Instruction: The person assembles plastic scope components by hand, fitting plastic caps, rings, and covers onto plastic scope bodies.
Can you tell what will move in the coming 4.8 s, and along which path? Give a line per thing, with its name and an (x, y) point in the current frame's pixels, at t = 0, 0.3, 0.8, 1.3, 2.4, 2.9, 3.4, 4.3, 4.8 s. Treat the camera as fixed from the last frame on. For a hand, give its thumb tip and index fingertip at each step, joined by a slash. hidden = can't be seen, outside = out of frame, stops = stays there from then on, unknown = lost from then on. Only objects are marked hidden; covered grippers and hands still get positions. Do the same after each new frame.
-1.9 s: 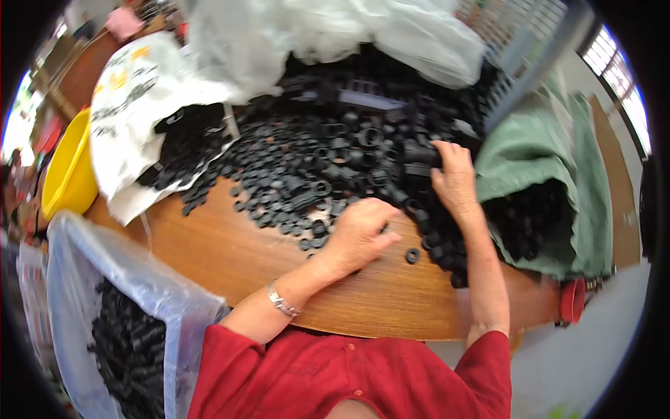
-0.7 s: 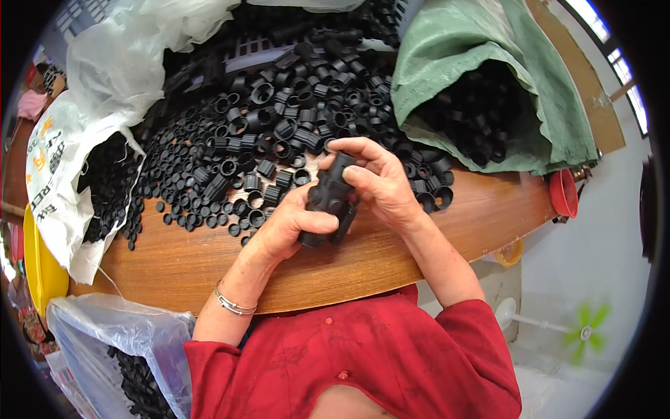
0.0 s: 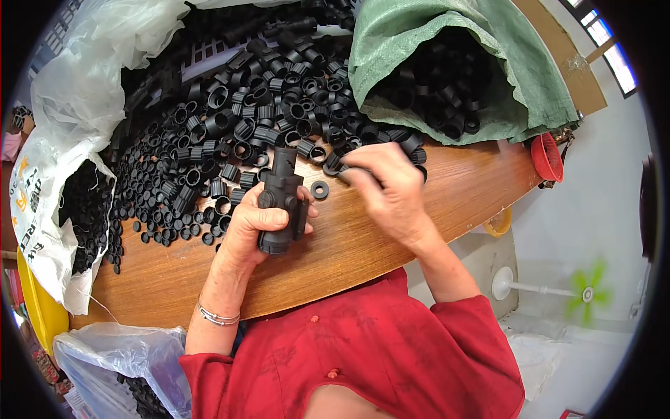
black plastic scope body: (281, 201) (308, 218) (348, 271) (337, 253) (300, 199) (302, 199) (306, 217) (262, 199) (313, 225)
black ribbed sleeve ring: hidden hidden hidden hidden (332, 160) (329, 169) (326, 199) (272, 164) (331, 212)
black eyepiece cap with hole: (319, 190) (319, 190) (319, 190) hidden hidden hidden hidden (326, 189) (345, 204)
left hand: (285, 217)/(300, 187) (319, 247)/(331, 210) (347, 316)/(360, 275) (339, 304)/(353, 256) (313, 226)/(298, 189) (297, 211)/(286, 180) (321, 231)/(313, 171) (293, 232)/(269, 151) (322, 267)/(320, 213)
right hand: (351, 173)/(351, 161) (388, 185)/(402, 154) (355, 190)/(354, 174) (296, 194)/(285, 182) (342, 162)/(325, 137) (333, 176)/(324, 151) (320, 219)/(323, 185) (326, 199)/(329, 192) (343, 213)/(328, 189)

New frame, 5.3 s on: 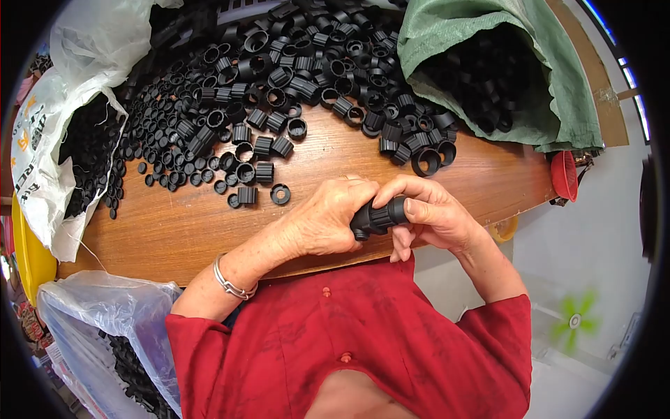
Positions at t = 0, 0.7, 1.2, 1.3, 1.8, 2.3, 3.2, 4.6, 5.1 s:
black plastic scope body: (366, 219) (359, 230) (350, 232) (353, 222) (378, 213) (369, 188) (366, 171) (320, 198) (166, 193)
black ribbed sleeve ring: (382, 215) (375, 226) (362, 223) (364, 207) hidden hidden hidden (279, 165) (132, 163)
black eyepiece cap with hole: (399, 209) (390, 220) (374, 214) (373, 194) hidden hidden hidden (267, 159) (121, 152)
left hand: (361, 234)/(369, 208) (354, 232)/(365, 216) (348, 239)/(350, 209) (367, 250)/(359, 196) (341, 181)/(375, 191) (387, 176)/(380, 142) (272, 135)/(297, 128) (276, 183)/(324, 159) (102, 202)/(149, 140)
right hand: (408, 202)/(376, 204) (397, 208)/(372, 216) (379, 195)/(347, 209) (388, 181)/(347, 190) (351, 226)/(370, 187) (351, 193)/(339, 161) (353, 181)/(361, 134) (316, 254)/(344, 202) (259, 202)/(242, 190)

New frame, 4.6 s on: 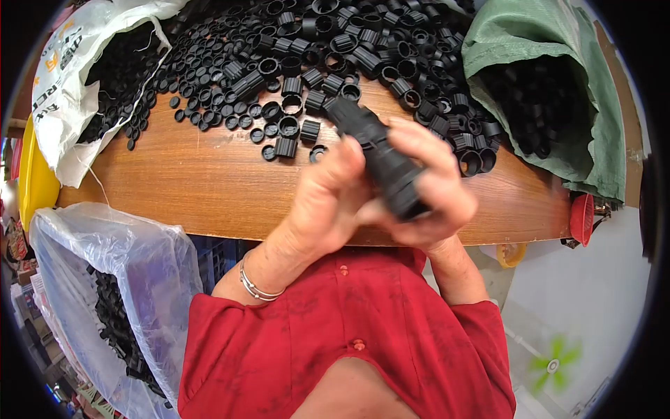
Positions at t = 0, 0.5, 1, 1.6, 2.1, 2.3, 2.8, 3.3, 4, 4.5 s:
black plastic scope body: (383, 162) (207, 119) (252, 133) (319, 156) (333, 156) (322, 152) (374, 156) (358, 155) (352, 160) (356, 149)
black ribbed sleeve ring: (348, 116) (176, 78) (232, 84) (317, 108) (338, 122) (322, 122) (314, 172) (349, 193) (347, 199) hidden
black eyepiece cap with hole: (336, 107) (167, 63) (225, 63) (316, 88) (341, 101) (324, 102) (291, 177) (348, 206) (347, 208) hidden
small black turret cap: hidden hidden hidden (327, 166) (337, 168) (324, 167) (361, 134) hidden hidden hidden
left hand: (341, 133)/(389, 127) (128, 113)/(203, 60) (172, 111)/(258, 73) (295, 106)/(329, 105) (376, 187)/(348, 112) (365, 184)/(337, 116) (258, 95)/(345, 108) (364, 157)/(372, 119) (375, 186)/(362, 115) (383, 193)/(357, 110)
right hand: (361, 222)/(415, 169) (300, 158)/(284, 141) (277, 165)/(272, 155) (334, 169)/(335, 153) (359, 180)/(361, 166) (356, 192)/(350, 168) (437, 152)/(406, 115) (342, 28)/(335, 18) (345, 28)/(340, 16) (328, 41)/(329, 29)

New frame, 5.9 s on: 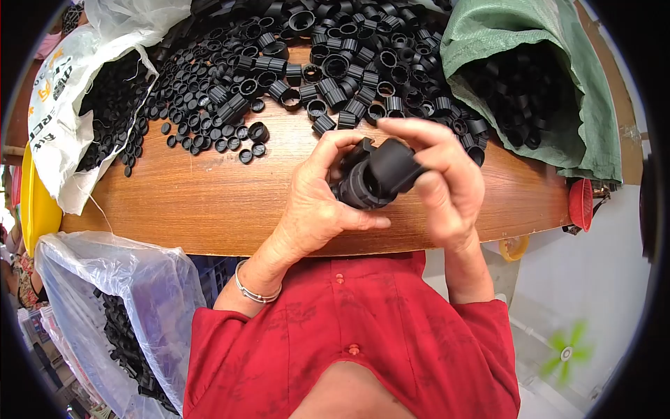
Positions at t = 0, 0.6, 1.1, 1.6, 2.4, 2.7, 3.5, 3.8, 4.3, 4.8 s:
black plastic scope body: (358, 184) (367, 197) (368, 196) (375, 212) (371, 191) (415, 183) (432, 179) (421, 178) (421, 169) (389, 159)
black ribbed sleeve ring: hidden hidden hidden hidden hidden (445, 191) (438, 178) (444, 173) (464, 153) (430, 134)
black eyepiece cap with hole: hidden hidden hidden hidden (392, 254) (462, 195) (447, 181) (459, 170) (481, 150) (448, 127)
small black turret cap: hidden hidden hidden hidden (366, 203) (393, 172) hidden hidden (427, 150) (389, 140)
smooth black lens hood: (395, 164) (394, 181) (396, 182) (400, 204) (351, 142) (361, 154) (384, 181) (392, 190) (367, 177) (337, 174)
left hand: (388, 225)/(367, 136) (395, 238)/(386, 168) (388, 232)/(384, 165) (399, 248)/(399, 196) (355, 157)/(391, 174) (381, 182)/(384, 204) (443, 218)/(461, 175) (409, 118)/(416, 106) (384, 187)/(384, 148) (366, 181)/(363, 145)
right hand: (412, 176)/(408, 167) (402, 188)/(402, 180) (405, 188)/(403, 184) (414, 210)/(389, 184) (360, 244)/(378, 212) (406, 197)/(440, 157) (397, 191)/(413, 169) (401, 180)/(422, 164) (441, 171)/(430, 135) (448, 138)/(425, 106)

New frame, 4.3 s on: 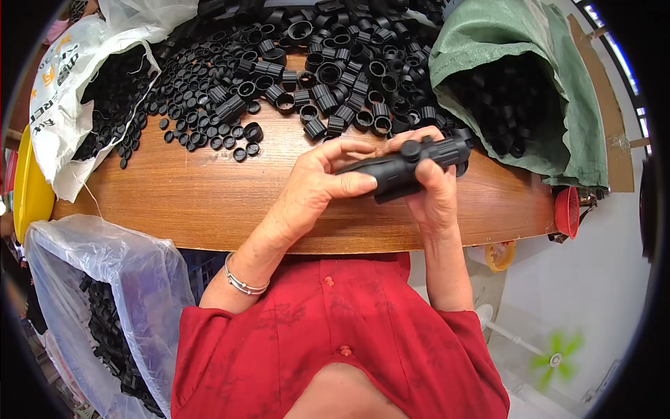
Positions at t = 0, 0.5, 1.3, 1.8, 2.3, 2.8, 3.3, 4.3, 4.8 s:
black plastic scope body: (404, 168) (374, 157) hidden hidden hidden hidden hidden hidden hidden
black ribbed sleeve ring: (445, 153) (413, 134) hidden hidden hidden hidden hidden hidden hidden
black eyepiece cap with hole: (461, 150) (429, 128) hidden hidden hidden hidden hidden hidden hidden
small black turret cap: (410, 150) (374, 139) hidden hidden hidden hidden hidden hidden hidden
smooth black lens hood: (354, 173) (327, 168) hidden hidden hidden hidden hidden hidden hidden
black plastic scope body: hidden hidden hidden hidden (346, 24) (344, 63) (343, 139) (376, 193) (370, 197)
left hand: (370, 183)/(371, 149) (353, 177)/(351, 145) (348, 171)/(356, 163) (365, 193)/(366, 172) (366, 198)/(365, 176) (349, 158)/(307, 98) (295, 148)/(310, 117) (362, 225)/(378, 187) (375, 233)/(380, 187)
right hand: (423, 168)/(413, 137) (428, 136)/(409, 109) (63, 257)/(70, 206) (315, 13)/outside (332, 31)/(333, 17) (353, 94)/(357, 47) (374, 145)/(382, 102) (405, 184)/(399, 149) (395, 182)/(393, 151)

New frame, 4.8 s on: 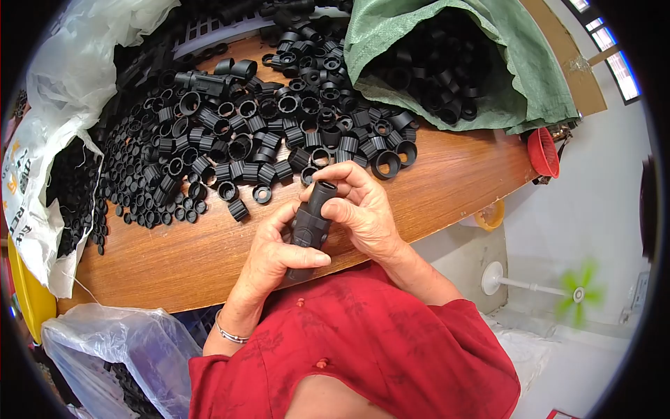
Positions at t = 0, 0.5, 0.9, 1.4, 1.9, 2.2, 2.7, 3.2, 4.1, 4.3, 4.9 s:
black plastic scope body: (309, 227) (293, 223) (288, 216) (285, 213) (283, 230) (293, 257) (201, 222) (229, 230) (284, 245) (289, 243) (292, 253)
black ribbed sleeve ring: hidden hidden hidden (300, 95) (315, 203) (318, 239) (190, 184) (227, 191) (307, 229) (312, 226) (313, 240)
black eyepiece cap with hole: (262, 194) (262, 194) (262, 194) (262, 194) (262, 194) (262, 194) (262, 194) (274, 202) (306, 221) (311, 218) (313, 234)
left hand: (324, 260)/(321, 210) (308, 248)/(304, 205) (307, 240)/(302, 202) (312, 244)/(293, 206) (285, 256)/(274, 215) (307, 286)/(300, 221) (225, 245)/(180, 169) (255, 262)/(219, 169) (307, 273)/(286, 182) (310, 270)/(292, 182) (307, 266)/(308, 206)
right hand: (324, 208)/(318, 174) (359, 125)/(358, 112) (346, 119)/(348, 116) (302, 107)/(310, 99) (325, 218)/(305, 191) (321, 258)/(320, 223) (322, 200)/(322, 187) (260, 217)/(265, 209) (302, 197)/(297, 224) (320, 188)/(298, 216) (328, 216)/(304, 232)

